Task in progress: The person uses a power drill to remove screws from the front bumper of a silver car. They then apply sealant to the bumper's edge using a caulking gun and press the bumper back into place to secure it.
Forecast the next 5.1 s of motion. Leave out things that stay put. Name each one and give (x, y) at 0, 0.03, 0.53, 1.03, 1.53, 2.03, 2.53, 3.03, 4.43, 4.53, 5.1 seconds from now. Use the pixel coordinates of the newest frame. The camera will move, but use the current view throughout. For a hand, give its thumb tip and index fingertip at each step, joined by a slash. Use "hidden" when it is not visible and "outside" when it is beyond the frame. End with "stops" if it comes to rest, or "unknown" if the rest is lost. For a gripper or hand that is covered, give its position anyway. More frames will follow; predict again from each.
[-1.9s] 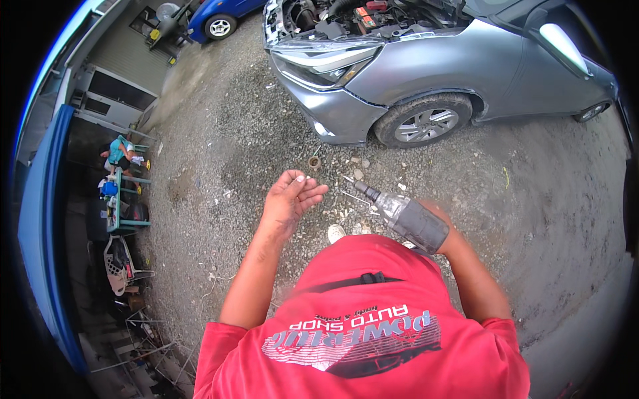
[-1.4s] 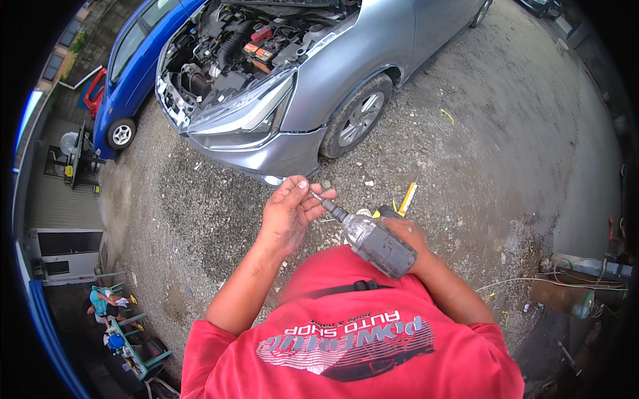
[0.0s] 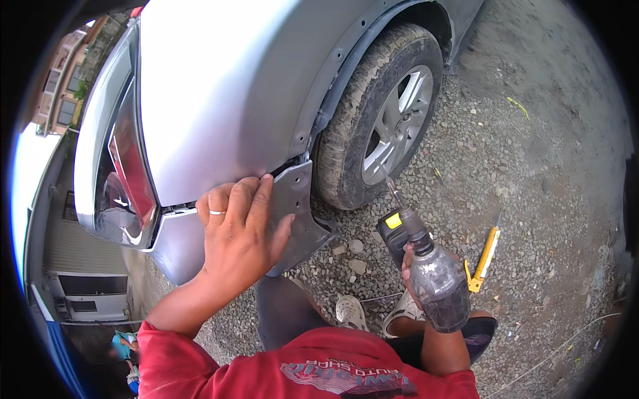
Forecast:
grey cordless power drill: (435, 279) (435, 278) (394, 261) (366, 249) (333, 242) (332, 237) (314, 208) (324, 202) (339, 237) (339, 237) (333, 239)
silver car front bumper: (280, 217) (280, 217) (283, 242) (255, 246) (237, 249) (236, 257) (271, 226) (285, 214) (247, 263) (243, 264) (233, 266)
left hand: (279, 224)/(268, 179) (278, 223)/(267, 180) (279, 254)/(267, 221) (269, 278)/(252, 246) (259, 281)/(241, 250) (255, 290)/(240, 260) (265, 267)/(268, 229) (268, 264)/(275, 245) (253, 287)/(300, 248) (251, 285)/(295, 245) (245, 287)/(295, 245)
right hand: (399, 271)/(409, 252) (398, 267)/(409, 245) (370, 262)/(374, 243) (354, 259)/(354, 229) (322, 261)/(325, 223) (318, 255)/(317, 217) (311, 233)/(314, 206) (315, 225)/(316, 201) (322, 255)/(315, 218) (327, 255)/(314, 218) (325, 253)/(304, 219)

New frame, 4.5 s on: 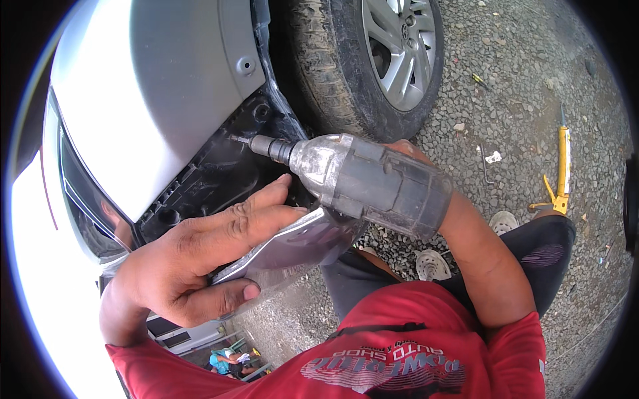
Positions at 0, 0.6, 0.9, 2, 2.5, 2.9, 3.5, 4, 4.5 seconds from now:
grey cordless power drill: (367, 182) (361, 188) (361, 190) (360, 190) (356, 190) (352, 187) stops
silver car front bumper: (290, 251) (290, 253) (288, 254) (284, 258) (284, 259) (283, 260) (286, 263) (306, 271) (282, 263)
left hand: (246, 291)/(288, 216) (238, 296)/(285, 216) (240, 297)/(289, 219) (242, 300)/(287, 224) (244, 299)/(286, 226) (246, 299)/(286, 226) (241, 299)/(284, 228) (248, 309)/(294, 244) (237, 295)/(286, 224)
right hand: (356, 215)/(323, 167) (354, 212)/(313, 174) (356, 204)/(313, 174) (357, 177)/(313, 161) (351, 186)/(309, 165) (344, 190)/(306, 168) (339, 196)/(302, 172) (334, 207)/(299, 179) (337, 210)/(303, 180)

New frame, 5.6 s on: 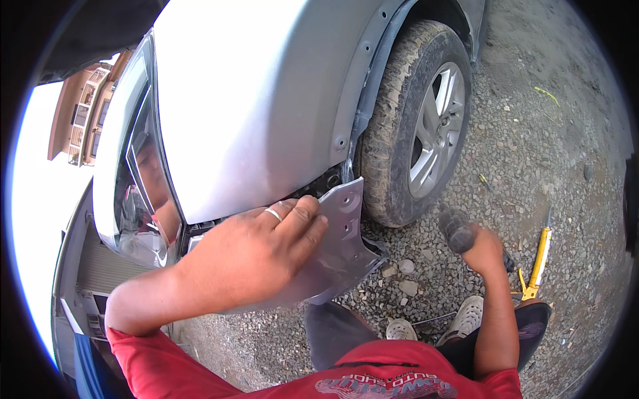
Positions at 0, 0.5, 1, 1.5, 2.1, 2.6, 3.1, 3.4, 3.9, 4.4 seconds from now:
grey cordless power drill: (459, 231) (459, 247) (464, 249) hidden hidden hidden hidden hidden hidden hidden
silver car front bumper: (310, 261) (277, 258) (282, 255) (277, 245) (251, 249) (232, 249) (208, 256) (208, 257) (237, 251) (258, 257)
left hand: (297, 260)/(327, 219) (284, 309)/(283, 290) (284, 270)/(270, 252) (274, 258)/(257, 241) (264, 265)/(251, 248) (242, 268)/(241, 260) (205, 272)/(203, 273) (191, 282)/(183, 286) (240, 277)/(201, 280) (232, 283)/(202, 282)
right hand: (463, 245)/(467, 234) (459, 260)/(468, 239) (460, 253)/(468, 236) (331, 311)/(322, 299) (259, 291)/(265, 278) (250, 292)/(261, 277) (223, 287)/(238, 273) (214, 340)/(226, 324) (207, 314)/(215, 304) (210, 351)/(224, 336)

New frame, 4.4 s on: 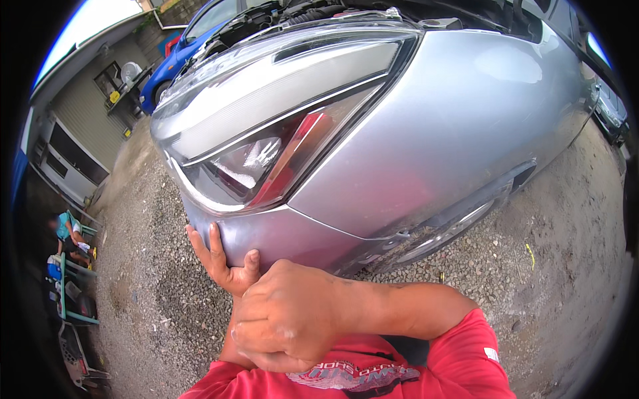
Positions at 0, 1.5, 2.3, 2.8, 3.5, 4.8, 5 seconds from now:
silver car front bumper: (285, 239) (305, 252) (304, 253) (305, 253) (310, 252) (318, 249) (318, 250)
left hand: (248, 246)/(214, 225) (221, 238)/(193, 211) (231, 242)/(195, 216) (230, 241)/(193, 216) (245, 242)/(200, 218) (239, 231)/(202, 212) (239, 230)/(203, 210)
right hand: (246, 322)/(269, 313) (359, 286)/(376, 282) (387, 242)/(378, 236) (389, 240)/(382, 239) (392, 242)/(385, 237) (398, 250)/(415, 231) (391, 256)/(403, 234)

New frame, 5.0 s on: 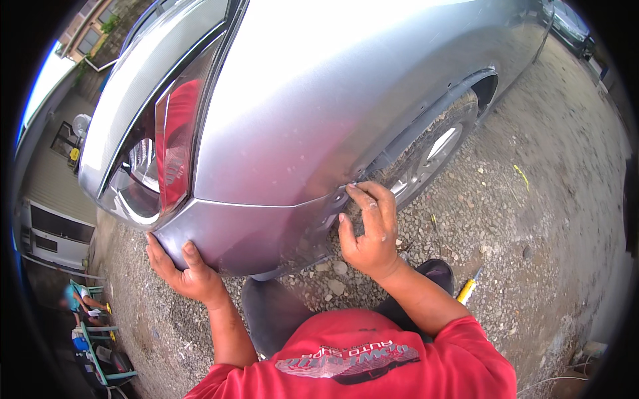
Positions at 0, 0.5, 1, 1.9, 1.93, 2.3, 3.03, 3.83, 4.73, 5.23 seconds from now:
silver car front bumper: (260, 235) (261, 236) (257, 236) (254, 232) (255, 233) (258, 228) (247, 227) (259, 227) stops
left hand: (182, 241)/(148, 234) (188, 237)/(150, 231) (182, 237)/(149, 231) (180, 232)/(149, 229) (181, 232)/(149, 228) (191, 233)/(155, 229) (372, 233)/(347, 189) (381, 227)/(352, 177) (379, 236)/(355, 186) (374, 235)/(352, 194)
right hand: (347, 217)/(349, 190) (349, 218)/(357, 183) (348, 223)/(355, 184) (358, 200)/(354, 170) (357, 199)/(354, 169) (380, 200)/(388, 157) (377, 185)/(381, 150) (348, 175)/(362, 142) (349, 176)/(361, 156) (350, 181)/(349, 176)

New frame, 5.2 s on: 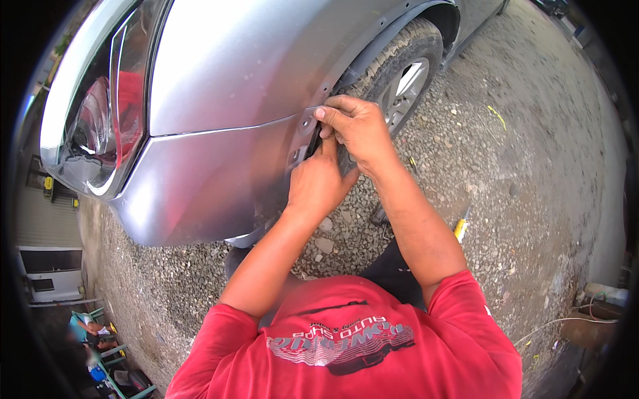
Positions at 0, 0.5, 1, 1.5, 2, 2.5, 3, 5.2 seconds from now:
silver car front bumper: (225, 184) (220, 182) (219, 186) (221, 184) (210, 188) (207, 194) (195, 217) (221, 214)
left hand: (353, 172)/(323, 133) (349, 172)/(324, 154) (348, 172)/(324, 147) (209, 236)/(179, 218) (161, 218)/(110, 220) (161, 229)/(110, 236) (153, 232)/(112, 227) (119, 202)/(136, 230)
right hand: (317, 112)/(316, 109) (310, 118)/(307, 124) (310, 120)/(310, 130) (314, 125)/(310, 125) (320, 128)/(330, 131) (321, 138)/(351, 144) (245, 322)/(244, 303) (403, 39)/(424, 16)

